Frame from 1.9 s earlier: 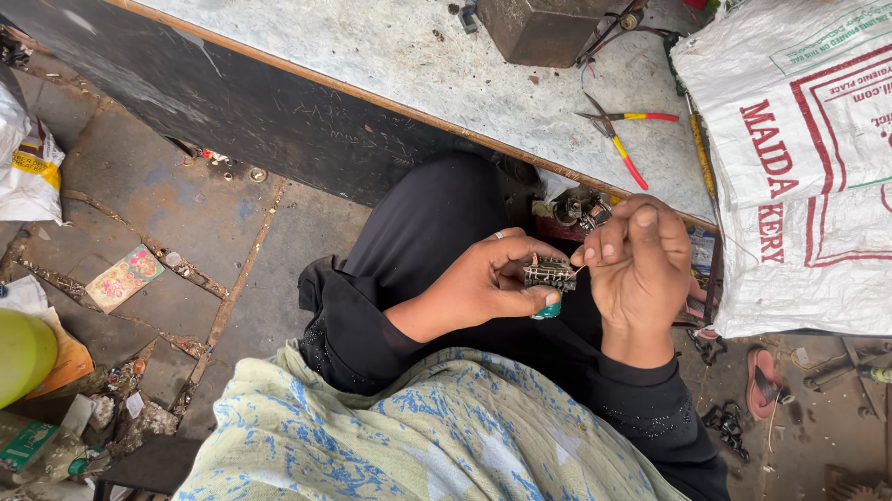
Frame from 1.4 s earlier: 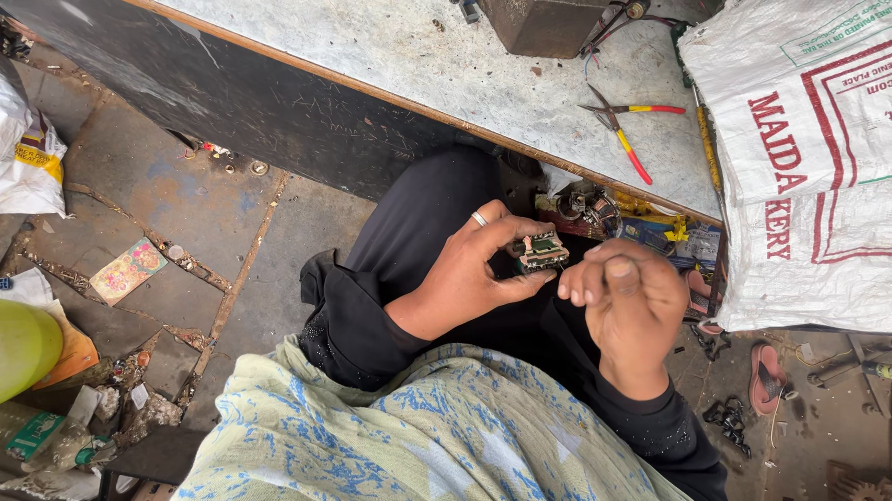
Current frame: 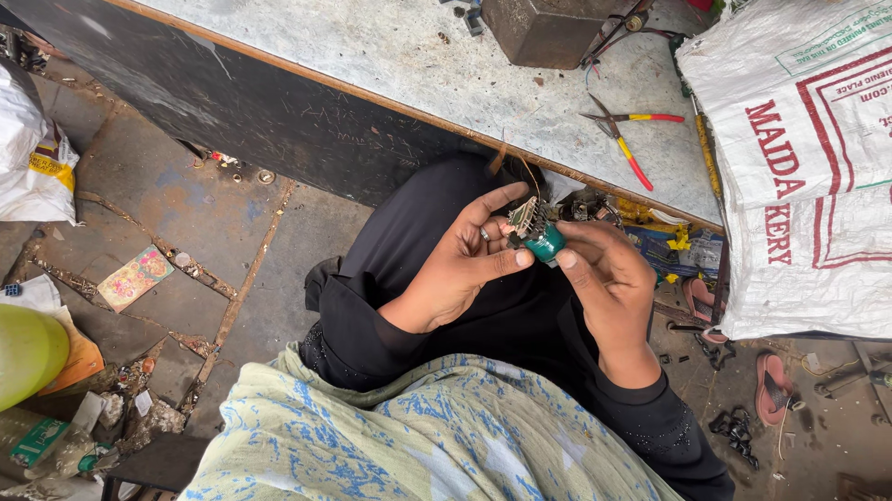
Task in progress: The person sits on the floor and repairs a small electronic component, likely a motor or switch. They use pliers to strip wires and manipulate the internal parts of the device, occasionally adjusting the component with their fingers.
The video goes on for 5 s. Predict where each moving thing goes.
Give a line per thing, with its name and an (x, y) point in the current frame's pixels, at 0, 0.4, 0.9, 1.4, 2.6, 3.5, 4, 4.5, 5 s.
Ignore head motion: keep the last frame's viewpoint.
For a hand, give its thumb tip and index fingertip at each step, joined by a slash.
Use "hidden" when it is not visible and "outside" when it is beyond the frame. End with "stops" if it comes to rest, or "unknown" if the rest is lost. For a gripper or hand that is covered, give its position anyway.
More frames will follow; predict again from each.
small green coil component with copper wire: (538, 232) (522, 227) (528, 221) (527, 227) (461, 204) (463, 199) (505, 218) (530, 226) (524, 218)
pliers with red and yellow handles: (620, 132) (620, 132) (620, 132) (620, 132) (625, 179) (609, 146) (627, 149) stops
left hand: (525, 256)/(523, 192) (517, 242)/(529, 219) (523, 244)/(527, 238) (521, 255)/(527, 225) (451, 188)/(481, 173) (430, 175)/(476, 140) (476, 201)/(493, 172) (516, 249)/(521, 210) (500, 227)/(524, 199)
right hand: (563, 255)/(566, 227) (548, 248)/(545, 229) (548, 244)/(552, 225) (552, 251)/(556, 237) (624, 219)/(648, 168) (593, 178)/(631, 137) (519, 262)/(492, 236) (538, 243)/(550, 199) (529, 284)/(566, 202)

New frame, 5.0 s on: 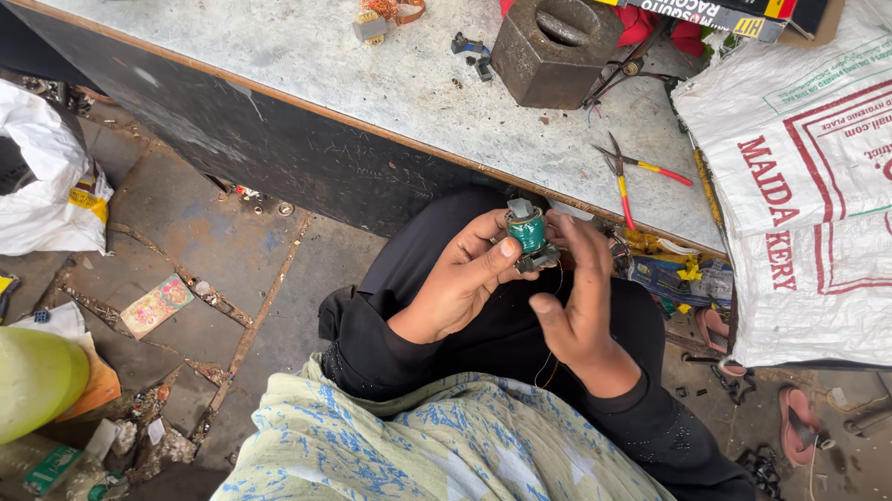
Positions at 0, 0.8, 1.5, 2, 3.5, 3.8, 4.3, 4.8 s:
small green coil component with copper wire: (530, 235) (543, 254) (540, 252) (541, 260) (519, 248) (519, 255) (514, 264) (520, 267)
left hand: (508, 242)/(530, 219) (539, 278)/(546, 232) (537, 278)/(539, 231) (539, 279)/(541, 238) (513, 265)/(518, 225) (513, 273)/(517, 232) (506, 283)/(510, 242) (513, 290)/(516, 253)
right hand: (534, 294)/(567, 220) (559, 263)/(565, 231) (569, 264)/(573, 242) (561, 265)/(568, 256) (667, 330)/(716, 283) (635, 332)/(674, 286) (626, 327)/(658, 279) (599, 322)/(626, 278)

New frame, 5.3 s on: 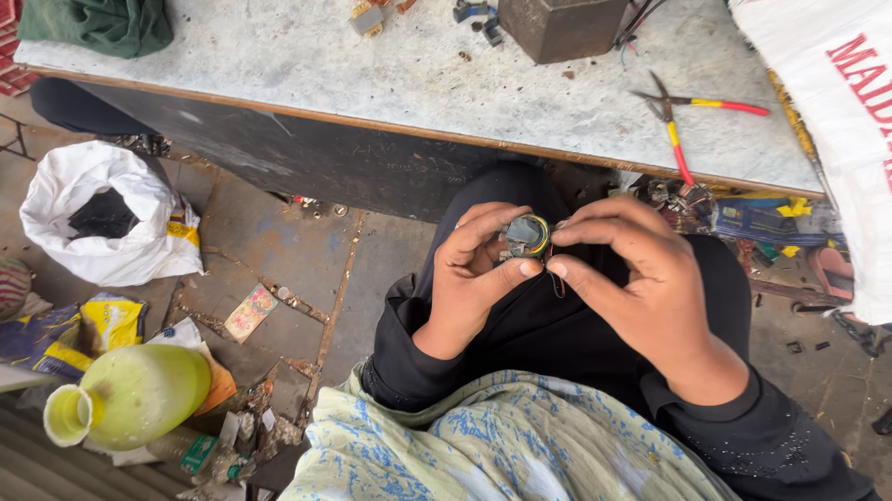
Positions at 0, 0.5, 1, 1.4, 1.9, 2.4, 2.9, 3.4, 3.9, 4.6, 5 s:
small green coil component with copper wire: (525, 238) (538, 237) (530, 223) (522, 224) (531, 231) (515, 229) (534, 246) (538, 249) (534, 246) (532, 252) (527, 263)
strip of green tape: hidden hidden (560, 214) (548, 224) (546, 224) (660, 177) hidden hidden hidden hidden hidden
left hand: (535, 268)/(523, 212) (549, 264)/(539, 213) (528, 248)/(533, 201) (542, 247)/(539, 216) (548, 237)/(533, 213) (506, 241)/(515, 200) (540, 271)/(532, 224) (556, 276)/(536, 230) (552, 272)/(523, 236) (530, 273)/(529, 225) (521, 269)/(524, 236)
right hand: (555, 268)/(564, 239) (566, 233)/(577, 229) (558, 243)/(560, 209) (555, 232)/(562, 229) (560, 230)/(574, 231) (682, 183)/(717, 178) (567, 253)/(561, 235) (560, 254)/(567, 245) (560, 260)/(563, 241) (565, 268)/(560, 230) (564, 287)/(556, 261)

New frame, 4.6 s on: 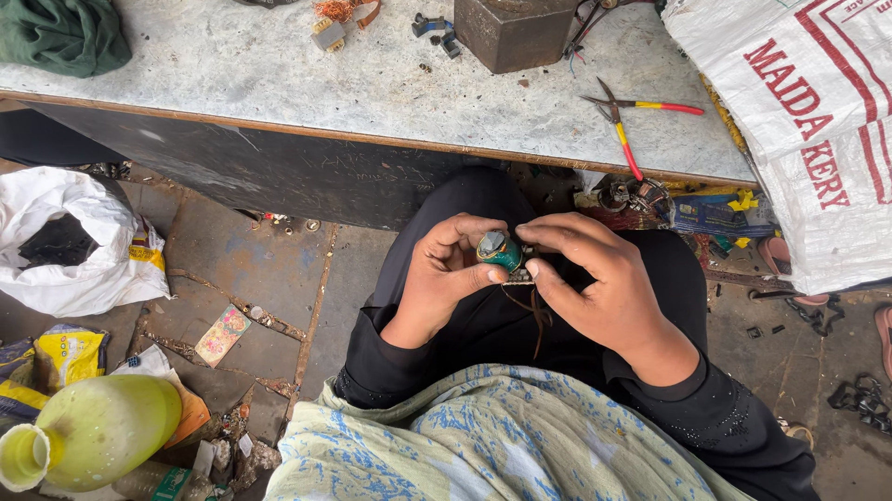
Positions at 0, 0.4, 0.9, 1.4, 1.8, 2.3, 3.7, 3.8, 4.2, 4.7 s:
small green coil component with copper wire: (502, 255) (497, 265) (507, 274) (500, 245) (503, 248) (528, 260) (515, 250) stops
left hand: (501, 275)/(499, 230) (492, 271)/(494, 240) (506, 265)/(512, 250) (498, 257)/(484, 219) (509, 274)/(486, 231) (522, 299)/(508, 260) (515, 278)/(520, 224) (514, 276)/(519, 219) (491, 250)/(529, 224) (492, 250)/(527, 207)
right hand: (533, 269)/(527, 233) (532, 287)/(524, 262) (519, 314)/(522, 278) (537, 274)/(544, 252) (529, 276)/(543, 245) (543, 277)/(560, 249) (536, 278)/(547, 256) (531, 277)/(540, 261) (538, 276)/(546, 252) (549, 260)/(565, 226)

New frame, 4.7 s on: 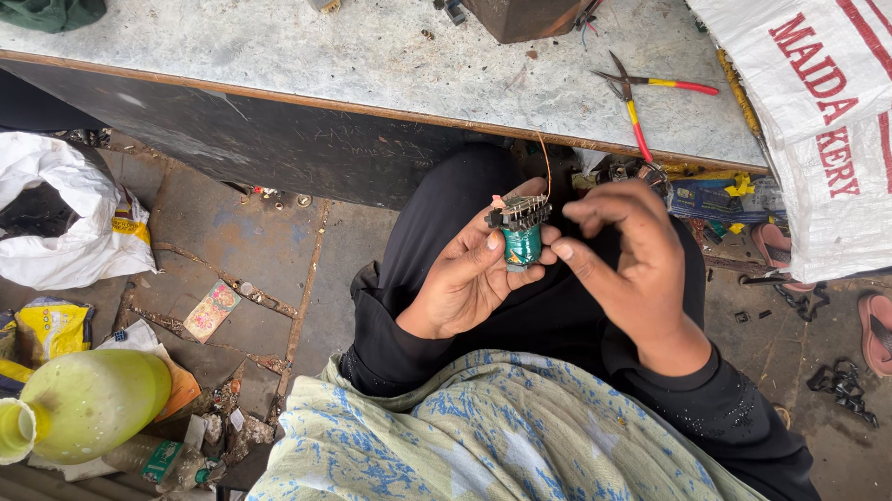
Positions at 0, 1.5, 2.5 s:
small green coil component with copper wire: (520, 232) (450, 206) (419, 214)
pliers with red and yellow handles: (637, 95) (525, 265) (497, 254)
left hand: (495, 232)/(532, 187) (385, 178)/(467, 164) (366, 213)/(411, 176)
right hand: (556, 243)/(574, 208) (538, 305)/(552, 231) (533, 280)/(525, 240)

